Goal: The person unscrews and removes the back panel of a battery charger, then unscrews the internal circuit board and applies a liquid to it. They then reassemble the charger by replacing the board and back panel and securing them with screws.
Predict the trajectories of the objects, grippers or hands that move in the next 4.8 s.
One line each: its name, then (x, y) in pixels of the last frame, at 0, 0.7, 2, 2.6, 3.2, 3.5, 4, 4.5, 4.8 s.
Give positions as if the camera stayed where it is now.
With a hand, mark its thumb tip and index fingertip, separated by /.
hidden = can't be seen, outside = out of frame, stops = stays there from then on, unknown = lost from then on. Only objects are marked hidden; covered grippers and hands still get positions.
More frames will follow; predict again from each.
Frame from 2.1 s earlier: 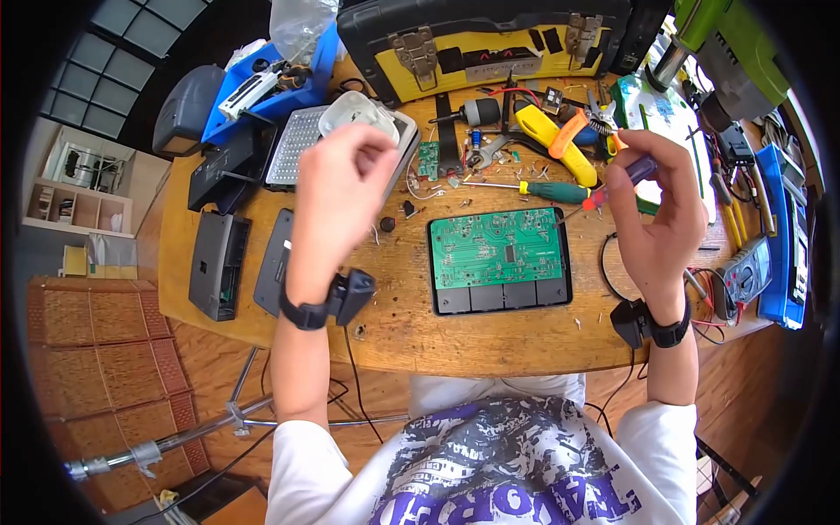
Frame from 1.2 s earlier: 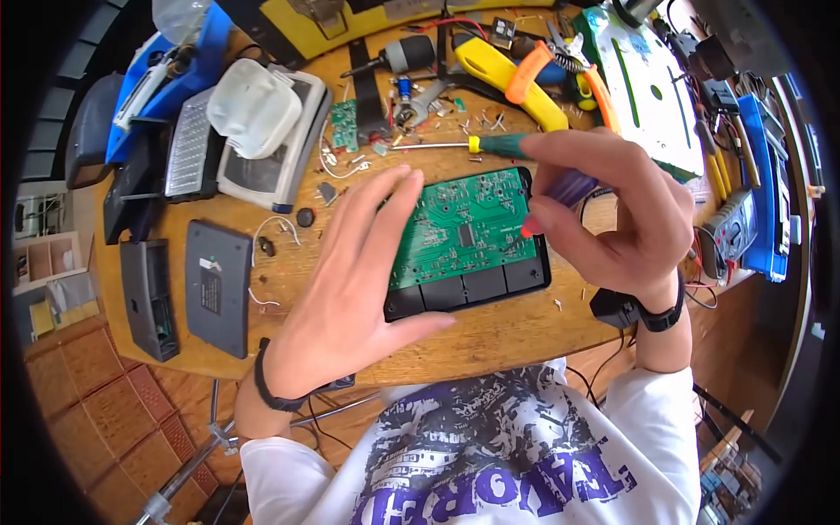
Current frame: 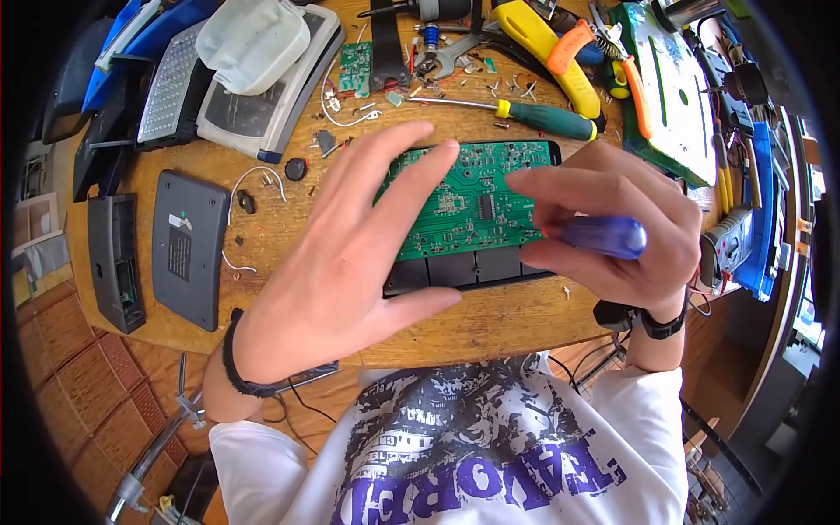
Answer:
purple-handled screwdriver with red collar: (572, 231) (588, 229) (567, 236) (570, 225) (571, 199) (583, 199) (579, 209) (595, 187) (628, 172)
left hand: (430, 290)/(454, 146) (571, 258)/(605, 220) (583, 256)/(627, 220) (568, 263)/(598, 210) (560, 228)/(602, 168) (571, 245)/(623, 159) (577, 264)/(607, 194) (539, 184)/(548, 145) (518, 237)/(531, 215)
right hand: (518, 255)/(526, 177) (561, 249)/(581, 202) (556, 254)/(558, 202) (563, 254)/(567, 207) (558, 239)/(563, 193) (560, 246)/(560, 200) (559, 245)/(570, 202) (588, 221)/(593, 184) (620, 197)/(623, 168)

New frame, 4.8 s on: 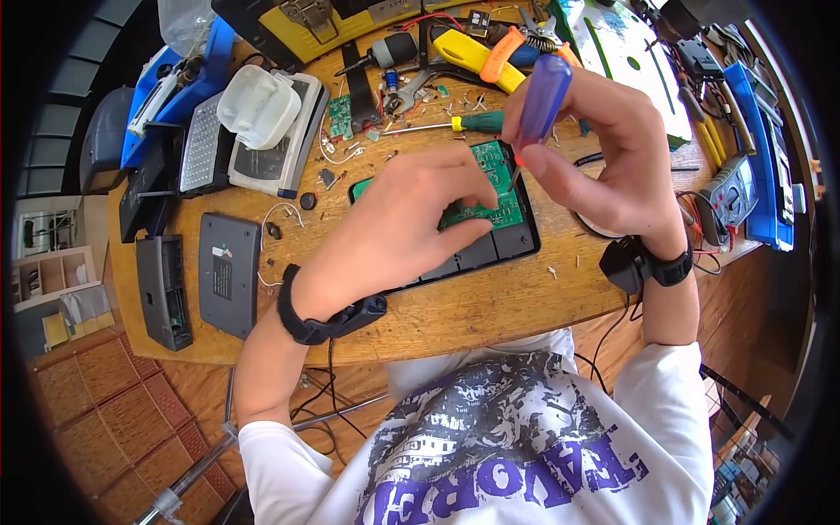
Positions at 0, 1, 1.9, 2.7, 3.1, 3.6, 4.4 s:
purple-handled screwdriver with red collar: (529, 138) (528, 124) (476, 193) (473, 200) (461, 223) (454, 220) hidden
left hand: (478, 222)/(482, 201) (301, 107)/(295, 103) (287, 105)/(279, 105) (318, 114)/(313, 109) (355, 154)/(371, 128) (445, 245)/(447, 197) (459, 240)/(463, 197)
right hand: (526, 160)/(525, 136) (523, 145)/(526, 125) (486, 205)/(476, 182) (481, 211)/(468, 190) (463, 232)/(446, 208) (460, 236)/(442, 201) (463, 237)/(449, 207)

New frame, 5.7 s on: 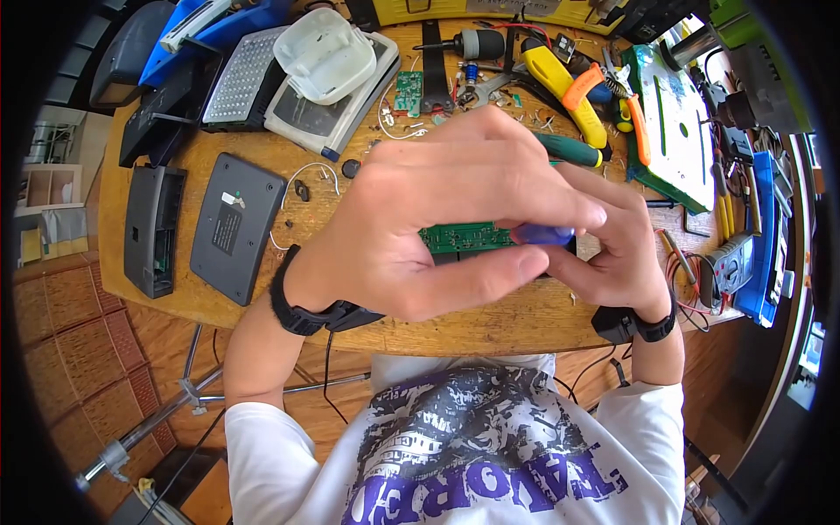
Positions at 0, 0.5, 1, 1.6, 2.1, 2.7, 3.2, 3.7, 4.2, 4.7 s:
purple-handled screwdriver with red collar: (535, 235) (558, 243) (543, 239) (550, 237) (553, 237) (548, 239) (550, 225) (584, 245) (563, 223) (604, 200)
left hand: (548, 280)/(569, 216) (536, 267)/(572, 217) (538, 263)/(571, 214) (542, 257)/(569, 211) (533, 262)/(573, 209) (552, 276)/(569, 226) (501, 173)/(517, 160) (498, 248)/(510, 223) (500, 243)/(500, 224) (484, 175)/(470, 162)
right hand: (524, 250)/(527, 219) (528, 252)/(531, 216) (525, 249)/(530, 214) (528, 249)/(534, 212) (528, 249)/(531, 210) (529, 254)/(536, 214) (545, 239)/(538, 188) (568, 273)/(557, 250) (563, 217)/(582, 194) (647, 177)/(647, 165)

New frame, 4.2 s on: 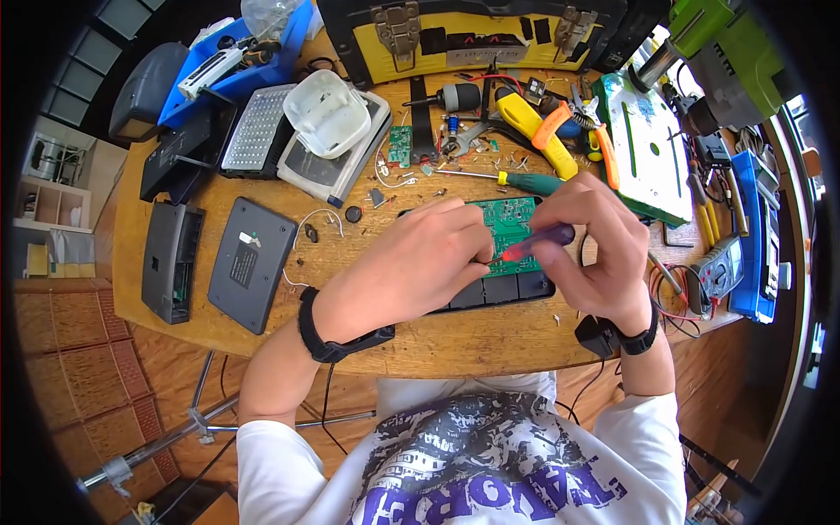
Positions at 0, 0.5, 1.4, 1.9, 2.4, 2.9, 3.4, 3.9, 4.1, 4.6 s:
purple-handled screwdriver with red collar: (525, 248) (559, 225) (528, 206) (523, 202) (513, 204) (513, 207) (493, 191) (480, 191) (483, 189) (490, 184)
left hand: (481, 271)/(479, 255) (461, 215)/(449, 205) (410, 154)/(406, 144) (420, 164)/(411, 151) (434, 177)/(433, 155) (493, 215)/(524, 179) (488, 213)/(489, 160) (486, 212)/(484, 162) (493, 216)/(508, 180) (490, 211)/(505, 169)
right hand: (526, 243)/(538, 222) (594, 199)/(595, 189) (553, 192)/(563, 175) (546, 190)/(555, 174) (540, 196)/(526, 159) (506, 216)/(522, 153) (489, 213)/(488, 179) (480, 214)/(479, 178) (477, 221)/(476, 186) (483, 215)/(485, 181)

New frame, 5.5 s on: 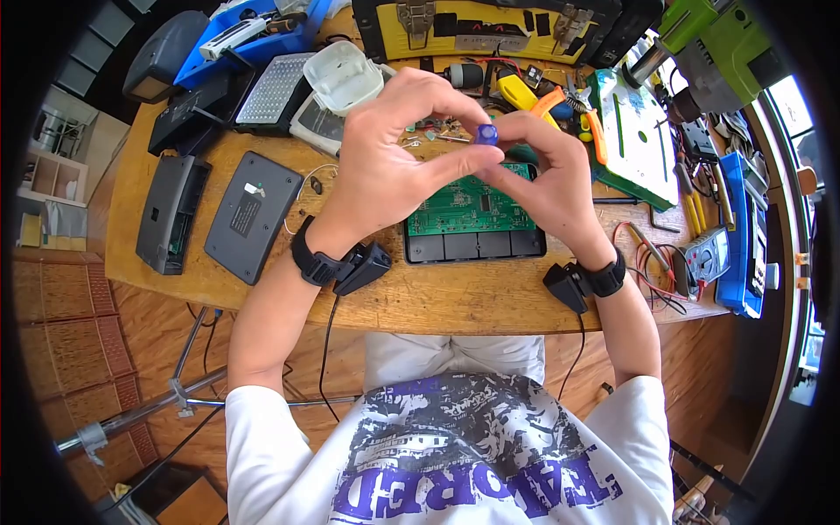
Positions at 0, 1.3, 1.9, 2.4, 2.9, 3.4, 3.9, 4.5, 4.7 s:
purple-handled screwdriver with red collar: (486, 136) (490, 138) (482, 133) (478, 134) (480, 129) (515, 120) (515, 121) (487, 158) (483, 164)
left hand: (486, 153)/(492, 110) (487, 153)/(500, 114) (486, 154)/(490, 118) (488, 154)/(498, 117) (481, 148)/(484, 109) (461, 162)/(465, 146) (470, 173)/(470, 164) (343, 86)/(336, 79) (346, 89)/(339, 85)
right hand: (479, 165)/(483, 131) (482, 165)/(485, 133) (477, 166)/(480, 133) (478, 167)/(479, 138) (477, 170)/(476, 139) (509, 137)/(497, 109) (510, 134)/(498, 107) (487, 164)/(481, 144) (481, 175)/(474, 157)

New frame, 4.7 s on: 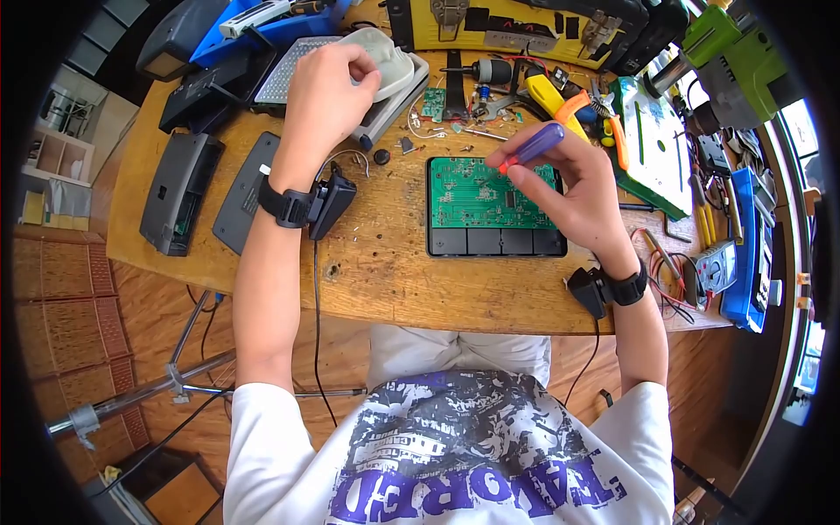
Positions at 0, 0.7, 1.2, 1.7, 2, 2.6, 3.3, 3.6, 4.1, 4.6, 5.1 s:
purple-handled screwdriver with red collar: (514, 159) (498, 186) (490, 192) (493, 186) (496, 165) (495, 162) (493, 166) (490, 186) (492, 183) (488, 189) (493, 168)
left hand: (374, 74)/(367, 70) (389, 69)/(375, 65) (462, 108)/(474, 98) (487, 188)/(513, 161) (492, 189)/(516, 147) (503, 181)/(520, 158) (495, 195)/(509, 161) (502, 209)/(515, 172) (507, 187)/(521, 159) (495, 186)/(508, 157) (496, 188)/(508, 162)
right hand: (512, 170)/(506, 151) (496, 197)/(489, 176) (490, 202)/(474, 182) (490, 206)/(474, 197) (485, 206)/(480, 180) (480, 209)/(477, 183) (484, 209)/(482, 184) stops

